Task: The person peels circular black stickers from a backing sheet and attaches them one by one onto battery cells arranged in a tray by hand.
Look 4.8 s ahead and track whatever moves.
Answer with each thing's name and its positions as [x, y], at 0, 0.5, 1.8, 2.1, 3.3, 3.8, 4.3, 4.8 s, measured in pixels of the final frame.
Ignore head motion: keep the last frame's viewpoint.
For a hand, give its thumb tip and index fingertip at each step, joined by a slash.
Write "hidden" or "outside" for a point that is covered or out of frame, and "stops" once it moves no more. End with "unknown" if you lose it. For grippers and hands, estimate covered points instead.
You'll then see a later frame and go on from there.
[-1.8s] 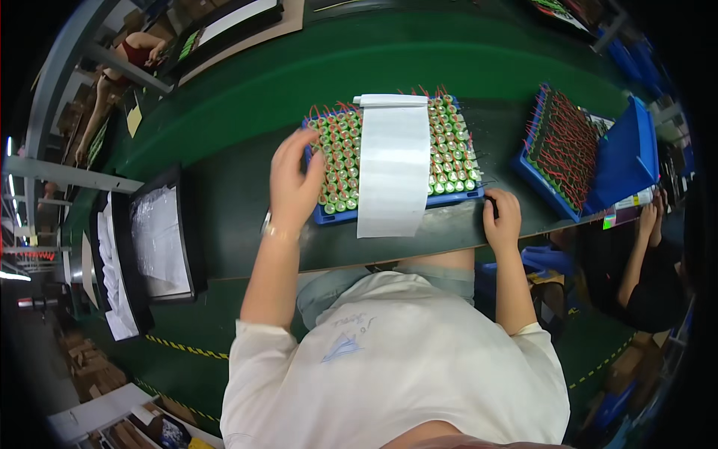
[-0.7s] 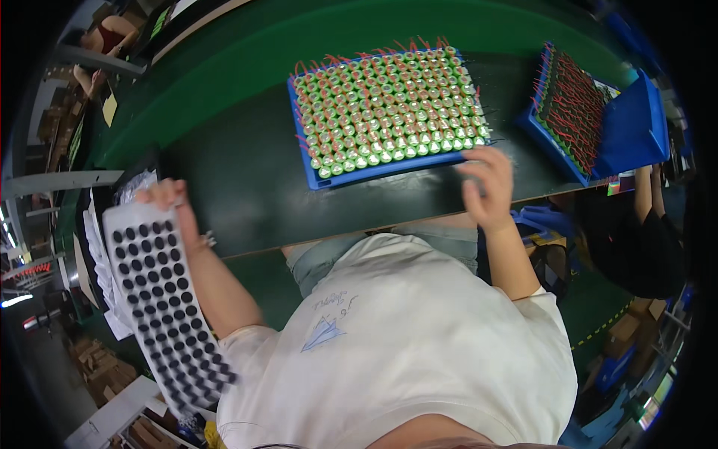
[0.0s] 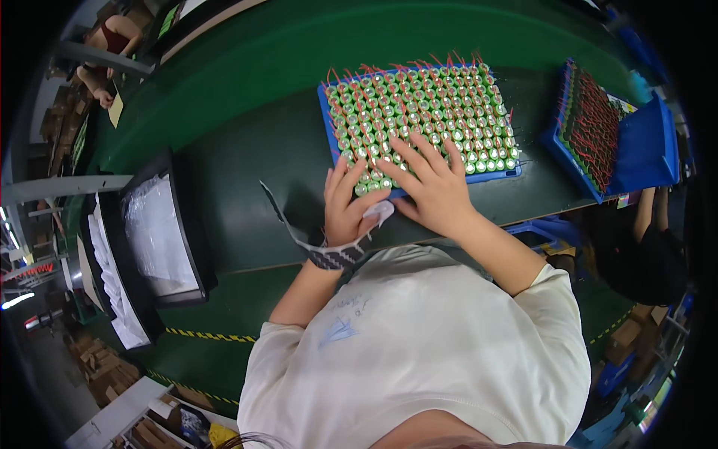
white backing sheet of black dot stickers: [325, 256] [320, 262] [418, 229] [412, 227] [410, 229] [407, 228] [409, 223] [420, 216]
left hand: [375, 208]/[384, 191] [368, 213]/[374, 206] [401, 225]/[354, 165] [393, 203]/[367, 168] [387, 211]/[386, 191] [391, 211]/[389, 183] [416, 220]/[404, 196] [426, 225]/[434, 213]
right hand: [400, 200]/[381, 164] [398, 208]/[385, 174] [431, 178]/[421, 171] [419, 198]/[417, 175] [436, 202]/[426, 194] [442, 196]/[432, 196] [431, 227]/[423, 163] [431, 207]/[437, 170]

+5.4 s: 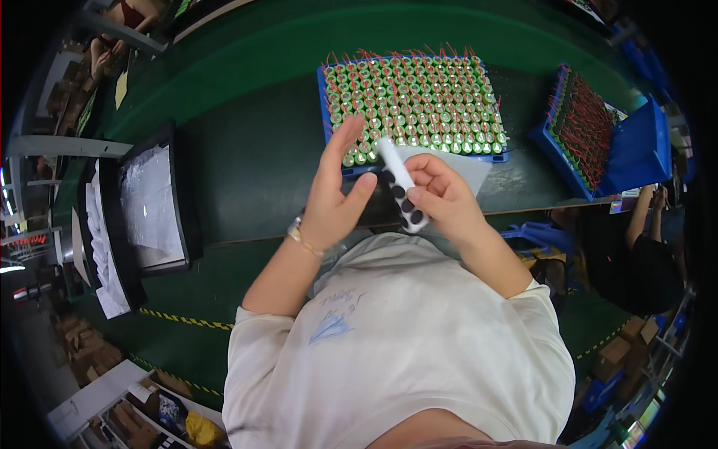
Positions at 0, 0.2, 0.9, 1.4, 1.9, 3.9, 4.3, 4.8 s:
white backing sheet of black dot stickers: [411, 185] [399, 209] [389, 205] [382, 212] [363, 223] stops
round black sticker: hidden hidden hidden [412, 183] [374, 196] [345, 161] stops
left hand: [375, 176]/[354, 123] [381, 190]/[385, 145] [364, 187]/[366, 176] [369, 194]/[371, 186] [354, 198]/[352, 196] [351, 203]/[350, 198] stops
right hand: [413, 187]/[408, 161] [413, 192]/[398, 169] [412, 200]/[414, 179] [401, 197]/[402, 184] [381, 204]/[382, 192] [369, 155]/[369, 150] [375, 157]/[377, 152] [373, 152]/[369, 142]

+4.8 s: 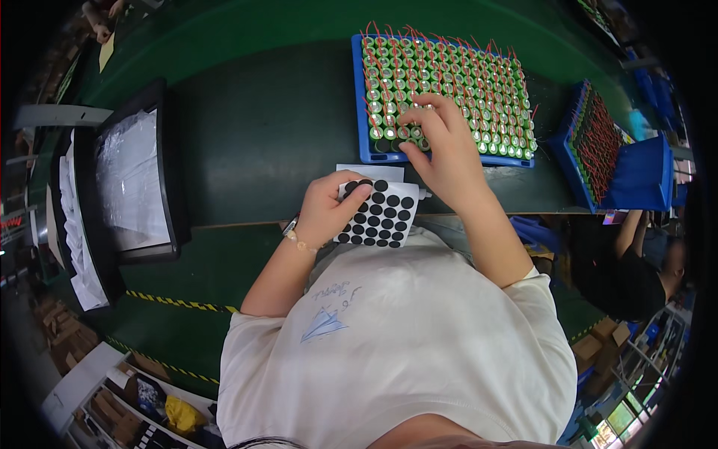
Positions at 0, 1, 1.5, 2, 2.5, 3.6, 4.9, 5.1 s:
white backing sheet of black dot stickers: [381, 212] [393, 222] [384, 219] [384, 221] [387, 221] [386, 218] [329, 221] [325, 217]
round black sticker: hidden [411, 94] [401, 103] [423, 138] [423, 143] [424, 139] hidden hidden
left hand: [369, 191]/[370, 185] [366, 191]/[376, 196] [341, 188]/[359, 195] [348, 191]/[365, 199] [355, 190]/[369, 195] [357, 187]/[366, 189] [266, 164]/[302, 177] [266, 161]/[300, 173]
right hand: [409, 139]/[408, 128] [423, 138]/[415, 101] [421, 144]/[409, 107] [427, 144]/[429, 130] [432, 143]/[433, 136] [431, 143]/[436, 139] unknown

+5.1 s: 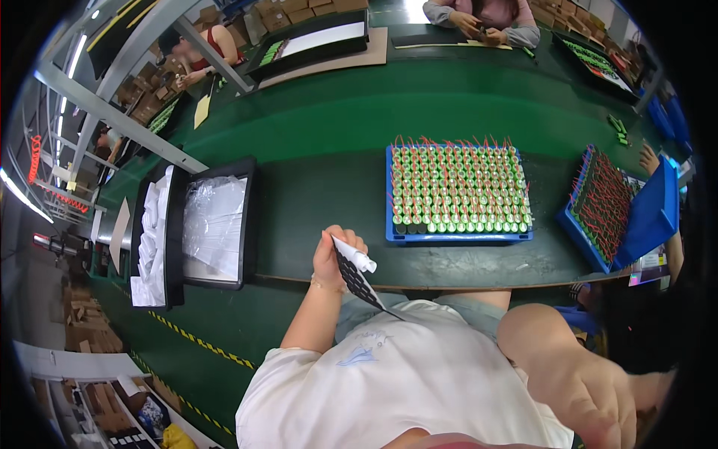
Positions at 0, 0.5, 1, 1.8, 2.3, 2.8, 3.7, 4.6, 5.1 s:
white backing sheet of black dot stickers: [357, 275] [360, 271] [392, 271] [408, 273] [436, 274] [422, 281] stops
round black sticker: hidden [462, 204] [438, 227] stops
left hand: [322, 229]/[343, 241] [331, 227]/[348, 237] [368, 239]/[378, 247] [391, 253]/[396, 256] [427, 244]/[440, 258] [403, 257]/[412, 266] [401, 253]/[408, 260] [404, 263]/[412, 269] [403, 261]/[412, 265]

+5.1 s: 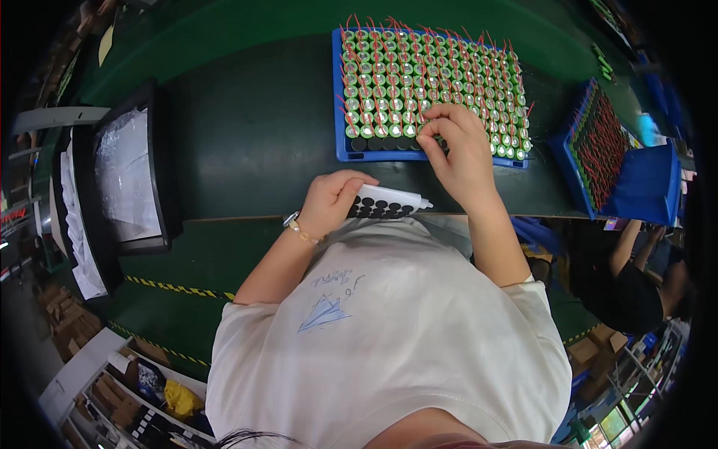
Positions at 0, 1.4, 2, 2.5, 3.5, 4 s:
white backing sheet of black dot stickers: [385, 202] [414, 206] [403, 216] [407, 202] [394, 207] [404, 201]
round black sticker: hidden hidden hidden hidden [417, 196] [430, 142]
left hand: [359, 181]/[370, 183] [401, 206]/[384, 191] [389, 221]/[378, 223] [399, 196]/[391, 188] [396, 185]/[386, 188] [394, 193]/[387, 188]
right hand: [426, 138]/[432, 137] [444, 192]/[432, 195] [423, 210]/[422, 197] [426, 192]/[431, 187] [428, 204]/[430, 198] [439, 145]/[435, 103]

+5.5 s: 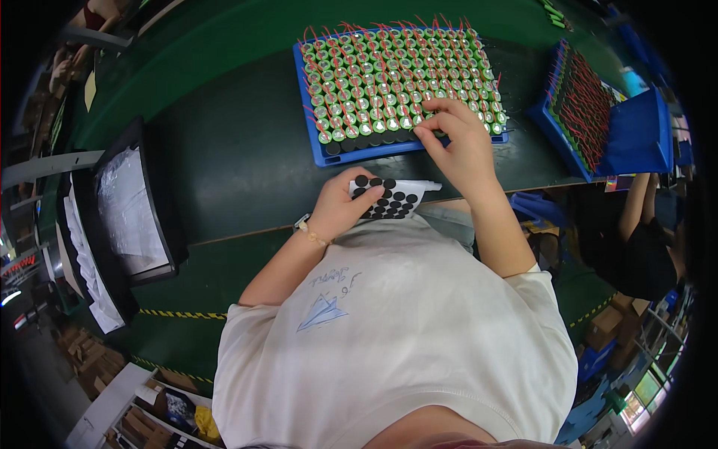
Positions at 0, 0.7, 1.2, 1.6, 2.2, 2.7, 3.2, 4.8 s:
round black sticker: hidden hidden [388, 178] [430, 131] stops
round black sticker: hidden hidden hidden [439, 96] [437, 94] [430, 118] [440, 129] [439, 132]
round black sticker: hidden hidden [373, 177] [373, 181] [377, 184] [378, 186] [377, 186] [455, 128]
left hand: [381, 191]/[375, 185] [380, 191]/[375, 185] [380, 184]/[381, 183] [377, 186]/[384, 187] [382, 188]/[390, 186] [380, 191]/[389, 188] [379, 191]/[389, 188] [373, 171]/[384, 184]
right hand: [422, 132]/[427, 128] [422, 130]/[427, 122] [395, 184]/[395, 173] [430, 142]/[434, 118] [438, 127]/[441, 97] [441, 127]/[441, 110] [447, 128]/[449, 123] [460, 132]/[462, 129]

